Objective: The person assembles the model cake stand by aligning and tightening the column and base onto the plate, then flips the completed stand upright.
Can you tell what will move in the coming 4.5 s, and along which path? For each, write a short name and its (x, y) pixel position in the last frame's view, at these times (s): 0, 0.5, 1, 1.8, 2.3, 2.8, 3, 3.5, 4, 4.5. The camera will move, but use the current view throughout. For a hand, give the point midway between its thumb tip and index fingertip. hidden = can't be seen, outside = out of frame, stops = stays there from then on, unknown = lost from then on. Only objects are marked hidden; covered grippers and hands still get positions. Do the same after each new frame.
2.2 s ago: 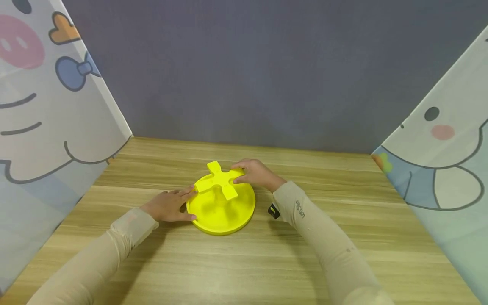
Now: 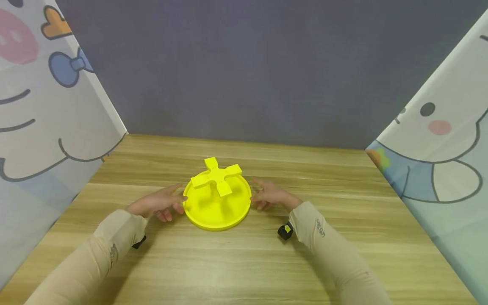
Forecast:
yellow cross-shaped stand base: (217, 175) (217, 175) (217, 175) (217, 175) (216, 173) (220, 169) (218, 168) (218, 166) (220, 150) (221, 147)
yellow round plate with column: (217, 201) (217, 201) (217, 201) (217, 201) (218, 199) (221, 198) (220, 197) (221, 195) (223, 185) (223, 184)
left hand: (179, 193) (181, 197) (185, 197) (185, 198) (184, 199) (185, 197) (185, 195) (185, 193) (188, 183) (188, 181)
right hand: (251, 191) (248, 195) (246, 194) (245, 193) (245, 192) (248, 189) (249, 188) (253, 184) (259, 180) (259, 185)

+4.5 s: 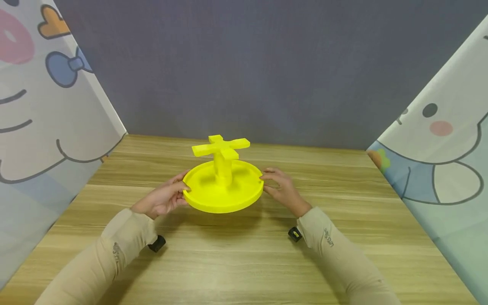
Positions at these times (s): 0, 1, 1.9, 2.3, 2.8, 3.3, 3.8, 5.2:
yellow cross-shaped stand base: (221, 147) (229, 138) hidden hidden hidden (225, 207) (225, 207) hidden
yellow round plate with column: (223, 185) (228, 175) (226, 172) (226, 171) (224, 173) (225, 174) (224, 174) (222, 179)
left hand: (188, 181) (188, 169) (186, 164) (187, 158) (187, 158) (187, 162) (187, 164) (185, 170)
right hand: (260, 185) (261, 179) (261, 173) (260, 168) (258, 168) (259, 169) (261, 169) (258, 174)

